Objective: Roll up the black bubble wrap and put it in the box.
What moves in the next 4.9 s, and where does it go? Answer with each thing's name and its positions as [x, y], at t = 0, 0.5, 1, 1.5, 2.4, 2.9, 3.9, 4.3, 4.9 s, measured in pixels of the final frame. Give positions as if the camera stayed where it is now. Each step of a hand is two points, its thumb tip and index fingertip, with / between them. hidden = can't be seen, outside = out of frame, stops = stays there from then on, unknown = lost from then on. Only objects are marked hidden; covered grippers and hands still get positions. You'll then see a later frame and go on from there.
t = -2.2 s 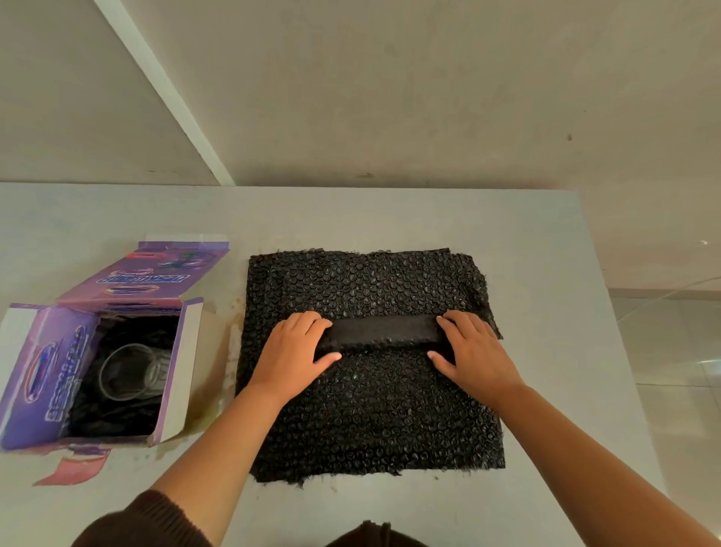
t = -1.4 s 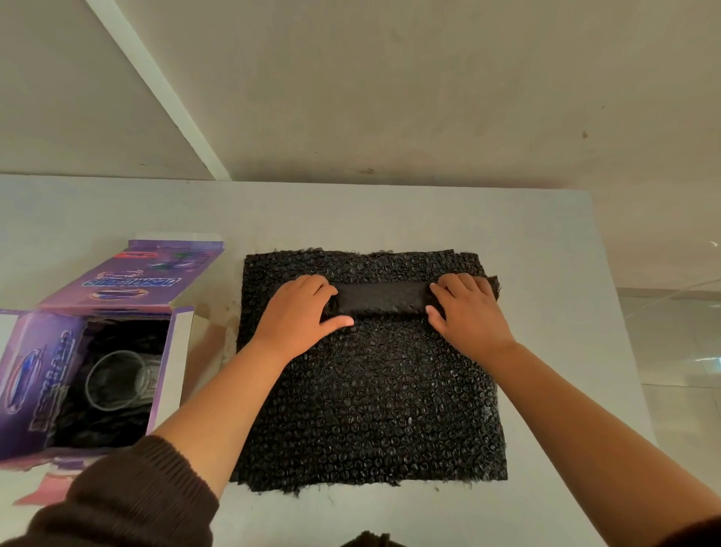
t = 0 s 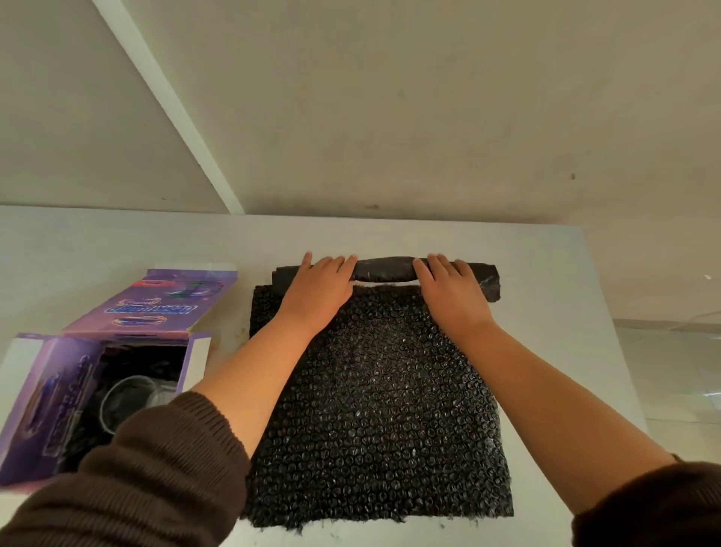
black bubble wrap sheet: [385, 270] [369, 288] [264, 305] [67, 389] outside [25, 383] [116, 426] [133, 433] [129, 432]
left hand: [351, 280]/[353, 251] [340, 313]/[339, 265] [264, 316]/[272, 254] [7, 276]/[8, 201] outside outside [14, 437]/[46, 407] [98, 478]/[82, 485] [115, 462]/[78, 478]
right hand: [440, 290]/[426, 259] [398, 302]/[398, 278] [274, 310]/[275, 270] [57, 357]/[67, 277] outside [74, 404]/[20, 365] [158, 390]/[111, 397] [162, 397]/[136, 409] [146, 423]/[127, 410]

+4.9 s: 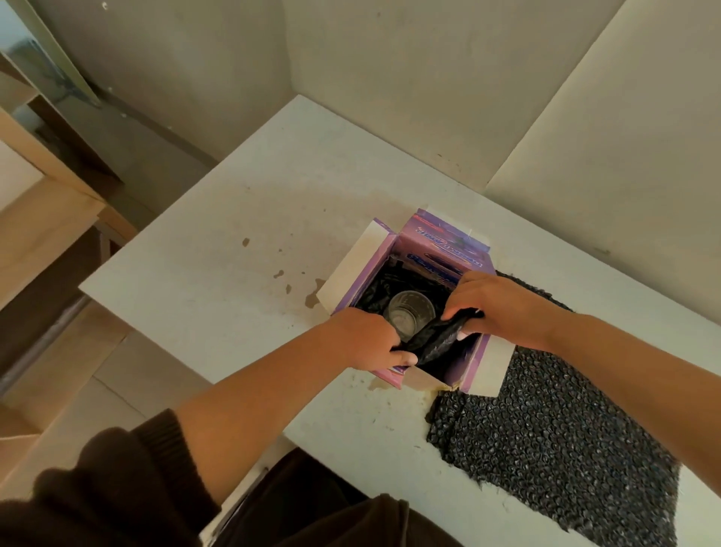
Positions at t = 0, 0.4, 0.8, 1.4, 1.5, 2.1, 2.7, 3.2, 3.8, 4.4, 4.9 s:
black bubble wrap sheet: [435, 337] [438, 339] [436, 332] [465, 317] [465, 319] [457, 318] [450, 326] [444, 323] [442, 331] [437, 341] [437, 323]
left hand: [415, 353]/[373, 348] [415, 353]/[368, 348] [430, 353]/[395, 337] [427, 349]/[437, 327] [425, 349]/[436, 332] [406, 311]/[435, 339] [406, 323]/[441, 322] [389, 325]/[430, 318] [435, 298]/[462, 323] [409, 299]/[460, 326] [429, 322]/[457, 326]
right hand: [454, 338]/[440, 320] [463, 322]/[441, 323] [448, 320]/[427, 314] [496, 308]/[502, 288] [486, 320]/[503, 306] [444, 337]/[465, 322] [449, 354]/[472, 306] [456, 359]/[468, 314] [432, 349]/[449, 333] [441, 361]/[450, 333] [419, 345]/[440, 316]

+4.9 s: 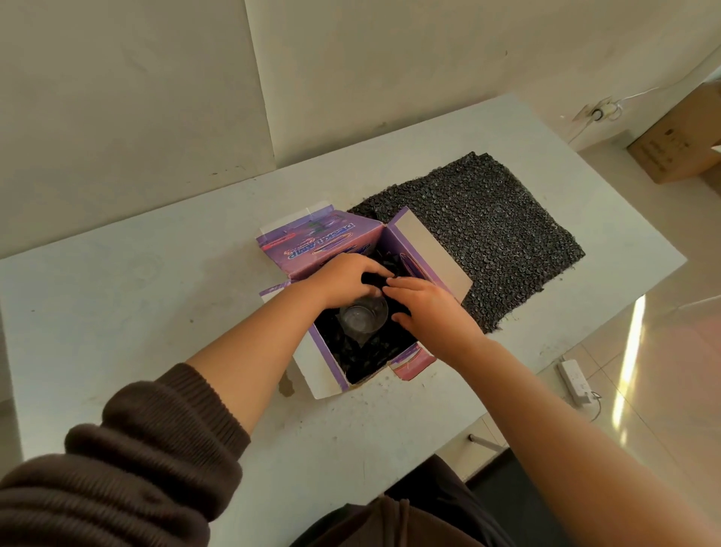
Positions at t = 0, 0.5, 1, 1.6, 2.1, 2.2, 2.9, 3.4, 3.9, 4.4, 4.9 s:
black bubble wrap sheet: [385, 286] [395, 297] [393, 292] [394, 296] [393, 297] [395, 297] [395, 289] [403, 298] [401, 297] [400, 302] [399, 310]
left hand: [379, 292]/[394, 271] [348, 287]/[383, 273] [371, 290]/[383, 279] [347, 294]/[384, 284] [370, 299]/[379, 288] [393, 309]/[379, 291] [402, 311]/[381, 279] [410, 309]/[385, 272] [404, 305]/[392, 289] [406, 295]/[390, 278] [400, 299]/[377, 280]
right hand: [397, 313]/[383, 280] [412, 311]/[389, 276] [413, 308]/[391, 281] [421, 308]/[396, 294] [399, 323]/[394, 295] [398, 327]/[394, 299] [411, 312]/[407, 294] [419, 284]/[402, 256] [420, 284]/[401, 260] [420, 285]/[402, 261] [414, 286]/[396, 263]

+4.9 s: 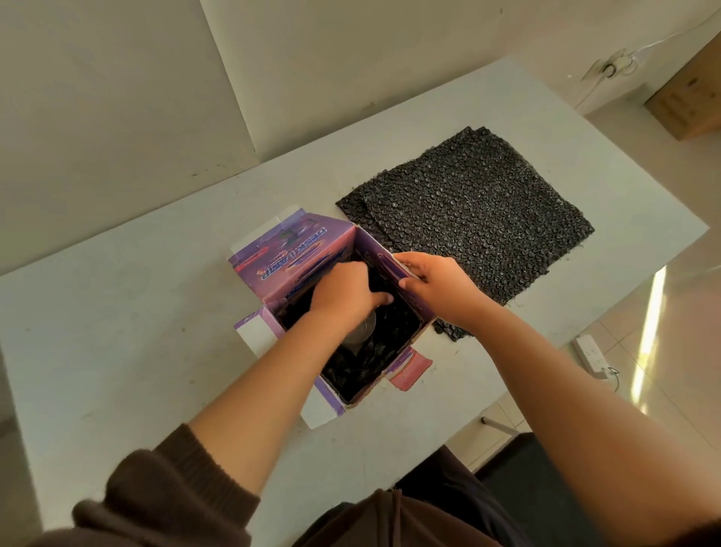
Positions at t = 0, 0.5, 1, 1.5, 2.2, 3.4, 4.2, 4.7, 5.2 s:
black bubble wrap sheet: [391, 307] [392, 309] [391, 307] [383, 296] [371, 298] [340, 289] stops
left hand: [391, 296]/[366, 277] [403, 338]/[363, 262] [400, 332]/[387, 269] [393, 329]/[363, 260] [326, 354]/[313, 274] [269, 317]/[247, 296] [311, 260]/[300, 234] [524, 224]/[525, 212] [513, 278]/[494, 254]
right hand: [404, 282]/[384, 258] [406, 276]/[385, 256] [405, 275]/[384, 256] [399, 283]/[384, 255] [383, 330]/[335, 286] [335, 364]/[308, 368] [360, 286]/[336, 277] [521, 226]/[507, 216] [544, 264]/[523, 239]

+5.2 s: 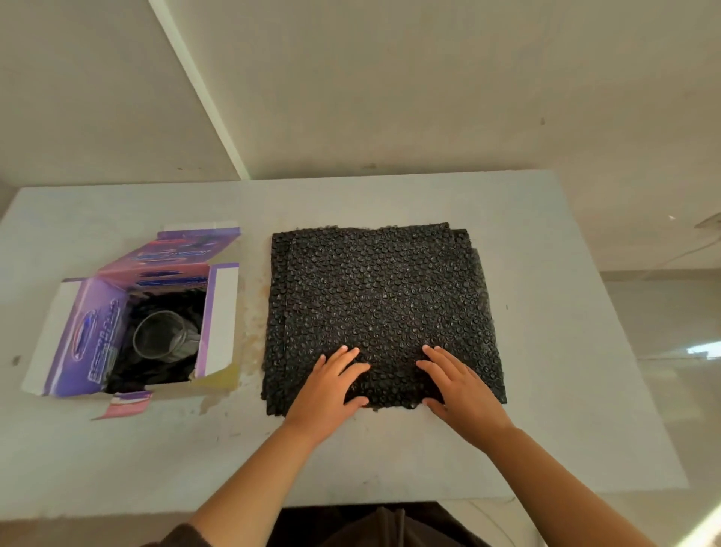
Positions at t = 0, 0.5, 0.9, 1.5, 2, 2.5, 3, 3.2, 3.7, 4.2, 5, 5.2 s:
black bubble wrap sheet: [383, 310] [380, 309] [385, 331] [388, 342] [385, 316] [384, 303] [383, 291] [382, 275] [378, 257] [376, 243] [379, 217] [377, 240]
left hand: [369, 395]/[370, 359] [367, 386]/[370, 360] [345, 350]/[343, 329] [351, 364]/[357, 342] [339, 325]/[350, 312] [353, 295]/[352, 276] [361, 303]/[352, 280] [356, 273]/[353, 252] [364, 260]/[351, 244] [363, 246]/[360, 221] [364, 216]/[361, 190] [370, 230]/[368, 212]
right hand: [422, 401]/[416, 362] [432, 363]/[427, 366] [444, 347]/[440, 339] [435, 361]/[430, 346] [429, 307]/[430, 297] [425, 294]/[421, 283] [416, 303]/[421, 281] [421, 268]/[419, 255] [402, 258]/[406, 242] [394, 230]/[401, 225] [409, 214]/[402, 198] [392, 246]/[392, 225]

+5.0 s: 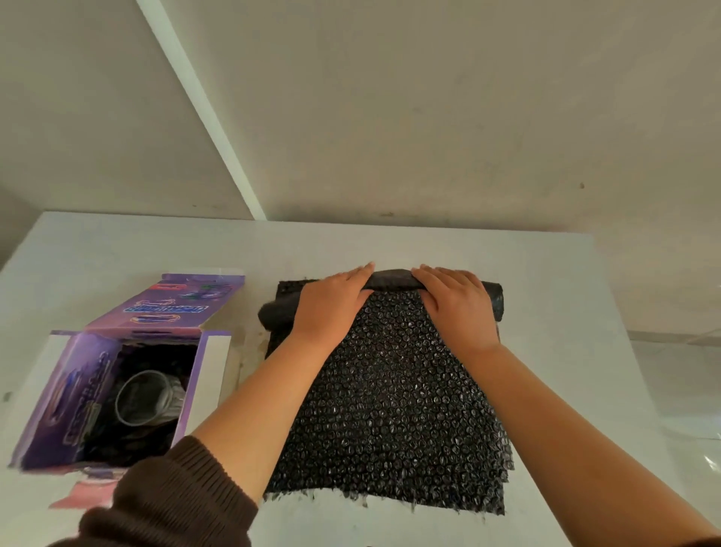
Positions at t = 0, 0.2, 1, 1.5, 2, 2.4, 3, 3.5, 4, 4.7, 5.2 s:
black bubble wrap sheet: [391, 280] [386, 313] [276, 396] [67, 373] [25, 382] [67, 364] [91, 364] [102, 359] [125, 362] [96, 369] [92, 379]
left hand: [372, 288]/[372, 258] [377, 310]/[377, 286] [260, 325]/[261, 284] [17, 293]/[34, 264] outside/[1, 291] [28, 358]/[11, 334] [44, 388]/[58, 352] [82, 396]/[83, 354] [106, 396]/[109, 352] [64, 397]/[87, 368] [35, 387]/[62, 350]
right hand: [423, 289]/[417, 271] [400, 328]/[401, 304] [286, 346]/[265, 320] [77, 395]/[81, 343] [79, 404]/[45, 368] [114, 358]/[91, 334] [139, 362]/[127, 344] [132, 360]/[120, 340] [159, 355]/[144, 341] [113, 389]/[111, 348] [103, 416]/[97, 379]

